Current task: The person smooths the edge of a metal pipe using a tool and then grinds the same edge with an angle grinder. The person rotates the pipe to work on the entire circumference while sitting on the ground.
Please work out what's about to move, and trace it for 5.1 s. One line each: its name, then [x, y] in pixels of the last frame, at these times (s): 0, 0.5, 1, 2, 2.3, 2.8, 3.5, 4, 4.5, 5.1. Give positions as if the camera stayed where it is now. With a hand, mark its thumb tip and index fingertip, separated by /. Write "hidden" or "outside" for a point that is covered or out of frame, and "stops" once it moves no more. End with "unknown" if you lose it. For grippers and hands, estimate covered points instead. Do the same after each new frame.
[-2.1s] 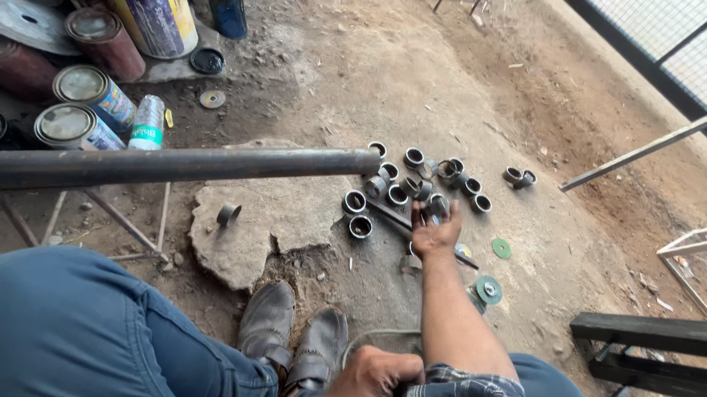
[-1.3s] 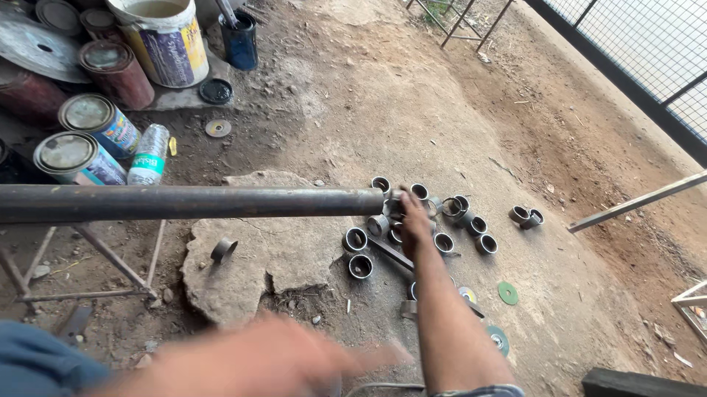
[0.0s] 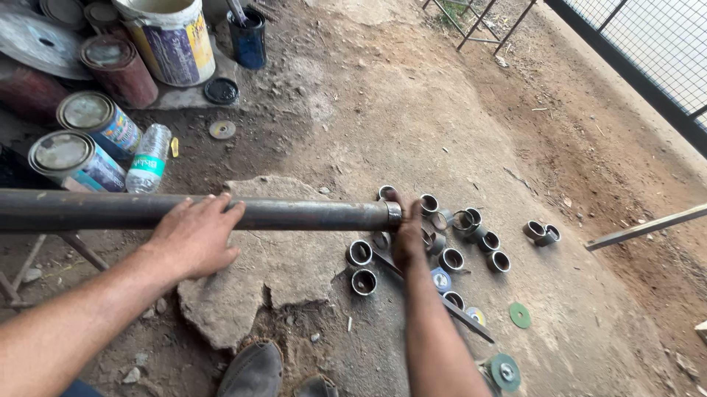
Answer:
long steel pipe: [193, 213] [193, 214] [193, 214] [189, 207] [196, 211] [193, 212] [235, 219] [282, 220] [260, 218] [236, 209]
short steel ring: [393, 216] [392, 217] [392, 220] [389, 213] [387, 216] [379, 219] [374, 218] [362, 220] [370, 214] [367, 204]
angle iron bar: [433, 296] [433, 296] [433, 296] [433, 296] [433, 296] [433, 296] [433, 296] [437, 295] [513, 242] [455, 310]
left hand: [234, 251]/[238, 202] [237, 253]/[238, 204] [236, 258]/[239, 204] [229, 253]/[238, 199] [226, 253]/[235, 204] [231, 251]/[230, 205] [236, 245]/[229, 229] [235, 244]/[230, 218] [236, 251]/[225, 232] [360, 239]/[357, 187]
right hand: [429, 202]/[399, 193] [451, 208]/[425, 195] [425, 180]/[401, 172] [433, 174]/[416, 166] [415, 176]/[396, 170] [422, 196]/[419, 195] [427, 291]/[426, 290] [431, 288]/[429, 281] [489, 222]/[495, 218] [408, 283]/[436, 251]

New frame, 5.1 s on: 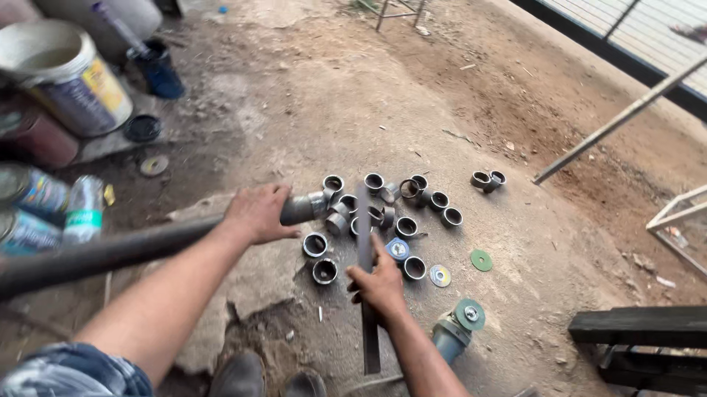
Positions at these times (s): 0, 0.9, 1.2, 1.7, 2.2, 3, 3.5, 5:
long steel pipe: [160, 239] [216, 224] [215, 223] [222, 220] stops
angle iron bar: [368, 281] [364, 255] [365, 255] [369, 252] [372, 250] [370, 252] [366, 263] [371, 268]
left hand: [300, 238]/[288, 190] [328, 223]/[314, 186] stops
right hand: [350, 267]/[374, 231] [350, 234]/[358, 218] [351, 235]/[359, 218] [352, 240]/[361, 220] [354, 240]/[362, 222] [354, 240]/[361, 223] [352, 248]/[358, 231] [354, 250]/[357, 234]

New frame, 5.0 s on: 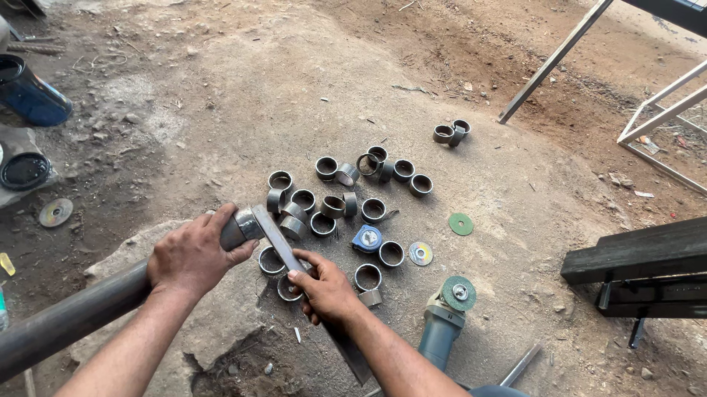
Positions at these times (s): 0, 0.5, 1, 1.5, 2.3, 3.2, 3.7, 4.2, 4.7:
long steel pipe: [122, 292] [111, 298] [107, 303] [97, 311] [86, 311] [100, 302] [104, 300] [103, 297] [98, 296]
left hand: [255, 251]/[228, 208] [255, 253]/[229, 211] [256, 253]/[229, 211] [251, 260]/[223, 213] [248, 266]/[220, 212] [256, 254]/[230, 210] stops
right hand: [292, 275]/[294, 250] [287, 272]/[290, 242] [287, 275]/[292, 244] [294, 268]/[302, 237] [290, 276]/[302, 246] [286, 285]/[295, 255] [289, 285]/[295, 256] [291, 281]/[297, 254] [297, 273]/[305, 246]

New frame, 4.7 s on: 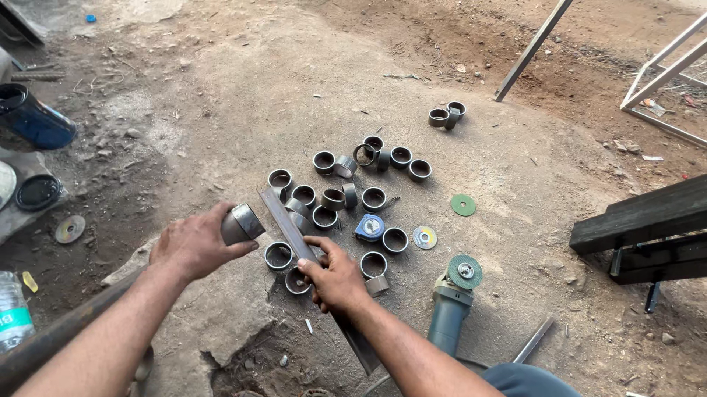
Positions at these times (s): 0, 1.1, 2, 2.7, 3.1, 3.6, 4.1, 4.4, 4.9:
long steel pipe: [116, 298] [143, 286] [147, 280] [149, 281] [167, 278] [165, 273] [146, 282] stops
angle iron bar: [319, 281] [316, 288] [317, 283] [319, 289] [326, 283] [335, 283] [319, 268] [320, 273] [320, 277]
left hand: [258, 249]/[233, 208] [258, 246]/[230, 206] [257, 246]/[228, 206] [256, 249]/[227, 208] [241, 257]/[232, 205] [245, 246]/[239, 221] [265, 245]/[239, 204] [262, 244]/[236, 211] [261, 244]/[236, 213]
right hand: [301, 263]/[307, 237] [297, 272]/[303, 246] [300, 271]/[304, 246] [300, 271]/[305, 247] [307, 262]/[315, 238] [314, 275]/[329, 245] [303, 258]/[312, 225] [297, 261]/[302, 231] [300, 262]/[305, 236]

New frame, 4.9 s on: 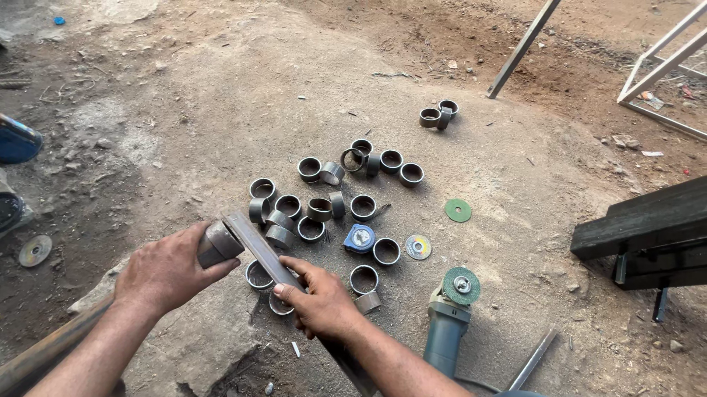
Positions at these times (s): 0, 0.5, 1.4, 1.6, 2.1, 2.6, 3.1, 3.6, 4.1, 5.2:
long steel pipe: [99, 318] [100, 318] [91, 325] [92, 327] [67, 340] [52, 352] [60, 358] [27, 373] outside outside
short steel ring: [224, 239] [224, 241] [225, 240] [227, 240] [226, 239] [220, 244] [219, 248] [214, 245] [193, 250] [212, 260]
angle iron bar: [300, 303] [308, 307] [318, 325] [329, 332] [330, 337] [331, 342] [330, 346] [311, 343] stops
small white chalk stick: [295, 348] [295, 348] [295, 348] [295, 348] [295, 348] [295, 348] [295, 348] [295, 348] [295, 348] [267, 240]
left hand: [235, 268]/[206, 234] [235, 268]/[208, 230] [241, 277]/[206, 228] [242, 275]/[205, 229] [209, 280]/[199, 253] [226, 278]/[203, 246] [230, 277]/[197, 245] [163, 327]/[131, 276] [110, 359]/[72, 329] [134, 358]/[98, 341]
right hand: [277, 289]/[283, 256] [282, 291]/[288, 259] [313, 335]/[309, 281] [336, 353]/[319, 302] [303, 341]/[306, 319] [296, 360]/[297, 333] [296, 362]/[295, 329] [296, 355]/[297, 339] [276, 349]/[273, 336] [243, 269]/[244, 247]

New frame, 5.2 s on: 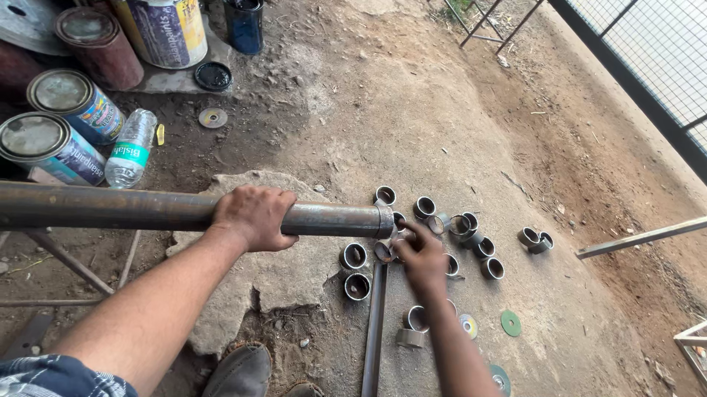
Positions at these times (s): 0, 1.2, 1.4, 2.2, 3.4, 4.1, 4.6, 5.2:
small white chalk stick: [395, 235] [380, 211] [382, 214] [379, 212] hidden hidden [383, 216] [380, 214]
left hand: [292, 242]/[279, 213] [294, 241]/[277, 214] [290, 240]/[279, 213] [277, 242]/[285, 214] [281, 216]/[299, 205] [283, 230]/[290, 212] [278, 239]/[283, 214] [275, 230]/[284, 210]
right hand: [393, 244]/[400, 230] [378, 203]/[373, 200] [380, 206]/[376, 201] [379, 202]/[374, 202] [381, 205]/[374, 202] [378, 207]/[373, 203] [385, 210]/[381, 207] [383, 205]/[378, 204]

